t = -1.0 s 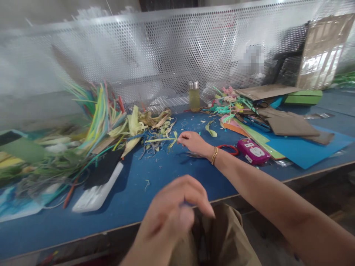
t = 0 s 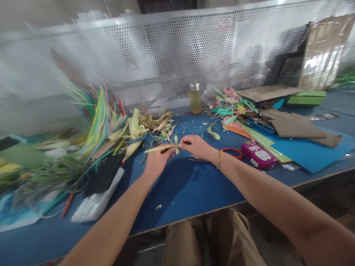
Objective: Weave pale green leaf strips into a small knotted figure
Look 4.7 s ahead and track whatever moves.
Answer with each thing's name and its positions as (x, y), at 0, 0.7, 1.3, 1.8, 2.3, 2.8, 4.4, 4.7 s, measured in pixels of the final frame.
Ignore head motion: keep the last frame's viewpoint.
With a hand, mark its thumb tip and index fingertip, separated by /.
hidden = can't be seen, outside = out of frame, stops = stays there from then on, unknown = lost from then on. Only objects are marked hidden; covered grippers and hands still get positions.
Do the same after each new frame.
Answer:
left hand: (176, 148)/(177, 147) (178, 148)/(178, 151) (181, 151)/(180, 152) (177, 149)/(178, 146) (181, 153)/(182, 154) (177, 147)/(180, 150) (178, 150)/(177, 151) (179, 150)/(176, 147)

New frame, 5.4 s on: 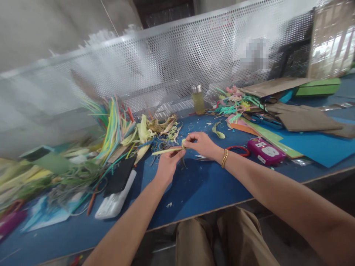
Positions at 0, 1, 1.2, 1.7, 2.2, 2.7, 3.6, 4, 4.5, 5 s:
left hand: (186, 151)/(185, 148) (184, 150)/(185, 149) (190, 156)/(187, 153) (164, 141)/(172, 141) (185, 153)/(184, 154) (186, 148)/(186, 153) (185, 148)/(182, 146) (186, 148)/(182, 145) (187, 148)/(183, 144) (186, 147)/(182, 142)
right hand: (184, 144)/(188, 147) (186, 145)/(194, 147) (184, 146)/(191, 149) (186, 148)/(193, 150) (186, 149)/(192, 151) (188, 142)/(190, 143) (190, 143)/(188, 144) stops

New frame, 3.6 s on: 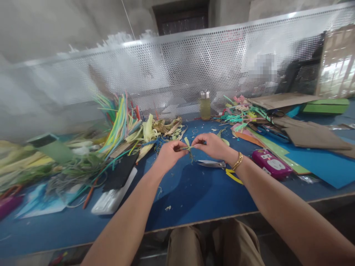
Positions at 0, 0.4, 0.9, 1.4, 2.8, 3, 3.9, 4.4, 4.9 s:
left hand: (190, 152)/(187, 149) (191, 151)/(187, 148) (191, 151)/(188, 147) (191, 150)/(187, 145) (191, 149)/(189, 152) (191, 150)/(189, 152) (186, 145)/(184, 147) (193, 150)/(188, 145) (192, 152)/(187, 151)

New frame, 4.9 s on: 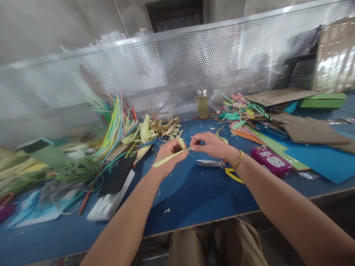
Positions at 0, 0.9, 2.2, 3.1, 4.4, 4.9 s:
pale green woven leaf figure: (183, 149) (178, 155) (186, 145) (184, 148) (189, 142) (189, 143)
left hand: (190, 152)/(185, 151) (186, 151)/(187, 153) (191, 152)/(187, 142) (187, 150)/(186, 149) stops
right hand: (191, 148)/(193, 150) (183, 153)/(182, 153) (191, 146)/(194, 147) (191, 146)/(194, 151) (193, 147)/(186, 142) (191, 145)/(189, 147)

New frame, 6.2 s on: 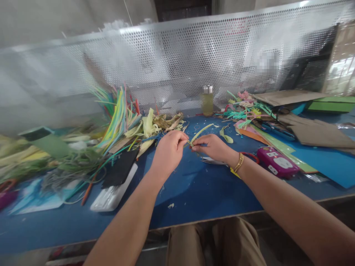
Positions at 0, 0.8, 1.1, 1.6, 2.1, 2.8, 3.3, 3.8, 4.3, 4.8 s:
pale green woven leaf figure: (191, 143) (193, 144) (193, 145) (198, 133) (192, 137) (188, 139) (195, 139) (196, 141) (195, 140) (193, 137)
left hand: (185, 141)/(187, 143) (189, 145)/(187, 129) (188, 142)/(181, 130) (190, 141)/(189, 139) (195, 141)/(190, 140) (192, 140)/(188, 143) (193, 138)/(194, 143) (200, 148)/(196, 145) (199, 145)/(197, 144) (195, 142)/(192, 140)
right hand: (192, 149)/(191, 152) (192, 149)/(193, 150) (192, 148)/(194, 149) (198, 134)/(200, 136) (193, 139)/(194, 140) (212, 120)/(204, 122) (196, 137)/(201, 142) (196, 137)/(201, 144) (195, 138)/(199, 142) (194, 140)/(196, 140)

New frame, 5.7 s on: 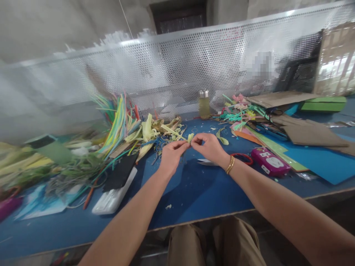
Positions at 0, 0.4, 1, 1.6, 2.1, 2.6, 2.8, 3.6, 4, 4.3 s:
pale green woven leaf figure: (189, 140) (189, 141) (191, 143) (194, 141) (206, 142) (193, 144) (192, 145) stops
left hand: (191, 144)/(189, 143) (190, 144)/(188, 144) (193, 145)/(193, 146) (188, 142)/(190, 146) (193, 146)/(195, 151) (192, 146)/(193, 147) (194, 146)/(192, 150) stops
right hand: (194, 144)/(194, 148) (192, 143)/(193, 147) (191, 140)/(196, 145) (195, 138)/(201, 141) (205, 141)/(204, 143) (194, 141)/(202, 145) (192, 144)/(198, 146) (193, 138)/(199, 146) (190, 142)/(194, 146) (192, 141)/(195, 145)

